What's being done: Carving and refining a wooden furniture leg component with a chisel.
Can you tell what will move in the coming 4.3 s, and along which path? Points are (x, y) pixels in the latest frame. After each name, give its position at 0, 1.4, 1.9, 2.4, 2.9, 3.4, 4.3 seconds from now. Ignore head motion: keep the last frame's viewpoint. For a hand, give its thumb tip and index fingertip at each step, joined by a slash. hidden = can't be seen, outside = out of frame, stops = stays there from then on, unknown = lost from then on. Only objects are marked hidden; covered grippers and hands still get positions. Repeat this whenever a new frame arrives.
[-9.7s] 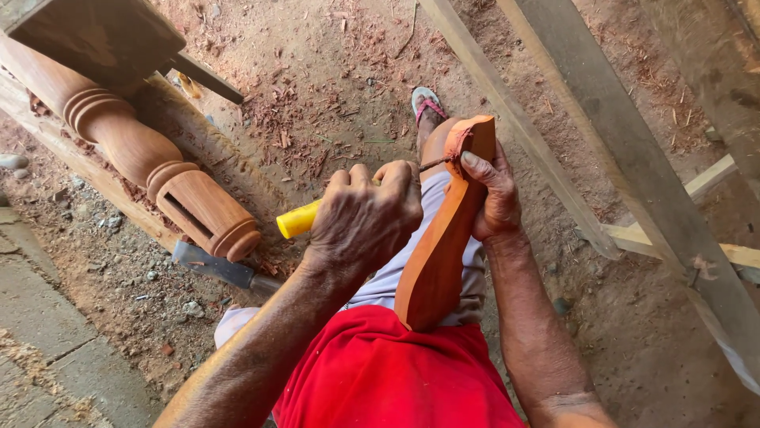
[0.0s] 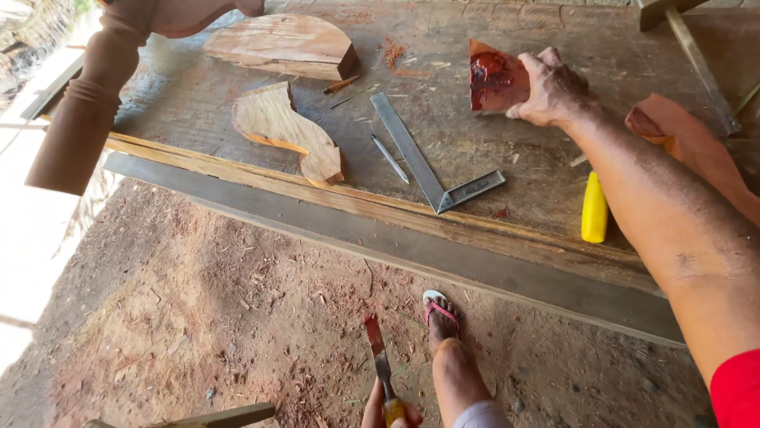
yellow-handled chisel with red-stained tip: (384, 372) (433, 390) (497, 305) (533, 269) (537, 257) (545, 252) (546, 249)
curved reddish wooden leg piece with dark red carved end: (499, 80) (534, 65) stops
left hand: (392, 407)/(390, 383) (442, 426)/(435, 392) (501, 328)/(492, 301) (538, 295)/(532, 262) (542, 283)/(534, 249) (549, 283)/(539, 246) (560, 283)/(538, 249)
right hand: (510, 117)/(523, 55) (439, 410)/(429, 398) (497, 307)/(487, 308) (536, 259)/(524, 261) (541, 252)/(530, 256) (543, 254)/(535, 262) (542, 256)/(532, 264)

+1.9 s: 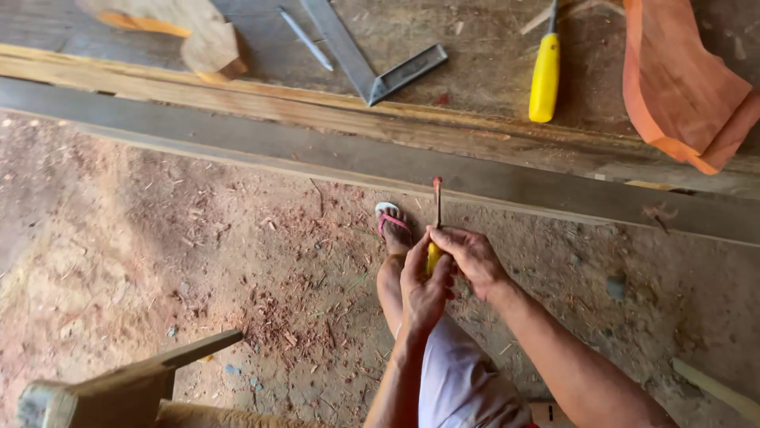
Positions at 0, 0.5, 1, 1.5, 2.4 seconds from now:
yellow-handled chisel with red-stained tip: (436, 234) (469, 191) (473, 178) (481, 171) (481, 168)
left hand: (441, 256)/(431, 230) (476, 216)/(468, 183) (479, 203)/(469, 170) (486, 202)/(474, 166) (496, 201)/(473, 169)
right hand: (436, 236)/(427, 238) (472, 180)/(461, 184) (476, 171)/(466, 178) (479, 173)/(472, 183) (478, 176)/(470, 186)

